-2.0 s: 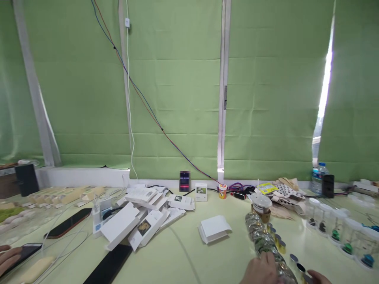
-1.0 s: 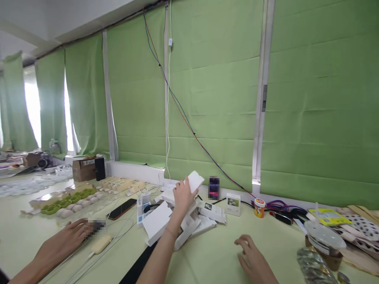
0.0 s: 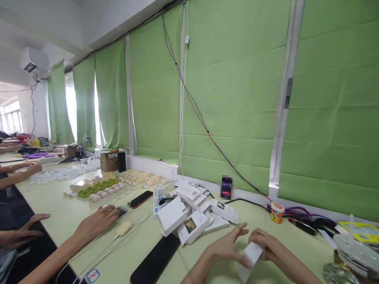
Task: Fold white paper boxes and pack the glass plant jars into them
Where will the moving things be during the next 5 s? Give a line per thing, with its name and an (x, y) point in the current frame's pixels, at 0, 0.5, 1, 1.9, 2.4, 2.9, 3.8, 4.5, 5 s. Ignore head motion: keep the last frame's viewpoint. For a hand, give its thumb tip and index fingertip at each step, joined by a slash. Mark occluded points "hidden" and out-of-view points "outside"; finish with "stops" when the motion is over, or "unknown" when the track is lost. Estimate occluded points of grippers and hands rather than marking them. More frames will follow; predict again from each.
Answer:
white printed box sleeve: (250, 260) (252, 257) (254, 255) (251, 254) (233, 252) (238, 243) (241, 243) (244, 246) (240, 239)
white inner box with flap: hidden hidden hidden hidden (265, 262) (284, 265) stops
left hand: (253, 277)/(249, 230) (259, 279)/(255, 242) (256, 279)/(251, 242) (246, 264)/(256, 240) (236, 274)/(235, 241) (225, 221)/(233, 227) (228, 226)/(233, 233) (229, 229)/(229, 227) (229, 228)/(225, 228)
right hand: (259, 252)/(250, 247) (260, 263)/(255, 245) (269, 255)/(268, 240) (254, 261)/(259, 277) (280, 257)/(286, 272) (261, 268)/(256, 252) (258, 261)/(248, 253) (260, 257)/(253, 251) (264, 261)/(254, 249)

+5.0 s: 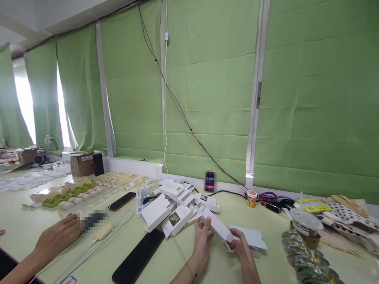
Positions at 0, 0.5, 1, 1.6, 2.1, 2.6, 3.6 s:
white printed box sleeve: (217, 225) (219, 225) (200, 205) hidden hidden hidden hidden
round glass jar: hidden hidden hidden hidden (238, 238) (240, 241) (226, 255)
left hand: (209, 218)/(206, 218) (203, 218)/(201, 220) (205, 219)/(206, 223) (230, 245)/(228, 232) (242, 246)/(237, 228) (244, 265)/(243, 237) (238, 272)/(226, 250)
right hand: (236, 240)/(230, 232) (226, 233)/(227, 234) (203, 209)/(200, 199) (265, 241)/(261, 235) (251, 240)/(249, 237) (250, 247)/(245, 249) unknown

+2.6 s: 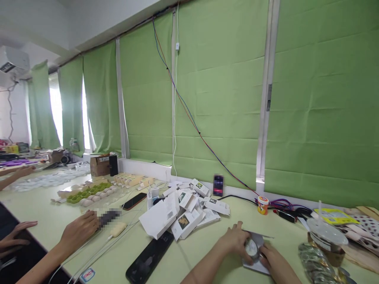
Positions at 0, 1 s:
round glass jar: (251, 248) (236, 261)
left hand: (255, 274)/(255, 244) (249, 279)/(236, 255)

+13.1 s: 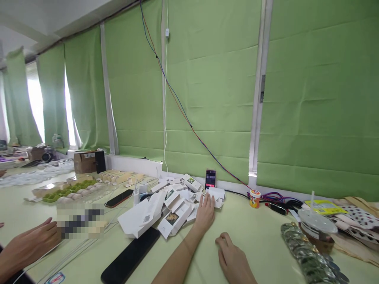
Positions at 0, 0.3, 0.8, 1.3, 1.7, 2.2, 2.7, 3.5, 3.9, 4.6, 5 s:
white inner box with flap: (217, 193) (217, 193) (217, 193) (217, 193) (214, 196) (224, 211) (262, 259) (282, 268) stops
white box with green picture: (213, 201) (219, 209) (227, 234) (226, 233) (229, 238) (236, 246) (226, 249) (233, 247) (236, 255) (243, 267) (240, 269)
left hand: (214, 210)/(214, 197) (220, 213)/(222, 212) (229, 243)/(227, 226) (235, 252)/(231, 232) (230, 243)/(228, 230) (240, 268)/(232, 232) (231, 264)/(219, 234) (235, 250)/(229, 231) (238, 254)/(231, 235) (236, 251)/(239, 248) unknown
right hand: (225, 251)/(216, 245) (228, 247)/(219, 242) (250, 250)/(248, 247) (245, 213)/(243, 206) (217, 204)/(219, 190) (231, 212)/(230, 211) (268, 253)/(269, 239) (253, 256)/(244, 248) (246, 267)/(238, 254) (255, 257)/(244, 246) (251, 260)/(249, 237)

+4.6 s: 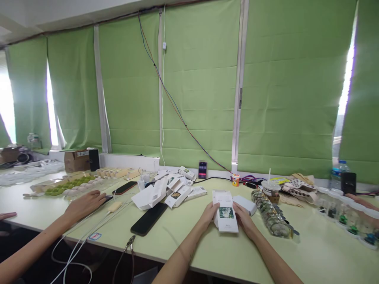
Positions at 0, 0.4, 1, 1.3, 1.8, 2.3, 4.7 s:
white inner box with flap: (245, 204) (245, 204) (245, 204) (240, 204) (234, 207) (230, 197) (228, 198)
white box with green picture: (225, 211) (223, 214) (229, 222) (222, 212) (204, 205) stops
right hand: (232, 204)/(226, 203) (230, 206)/(229, 199) (237, 203)/(235, 199) (241, 207)/(241, 202) (237, 212)/(243, 202) (238, 200)/(236, 199) (234, 206)/(233, 195)

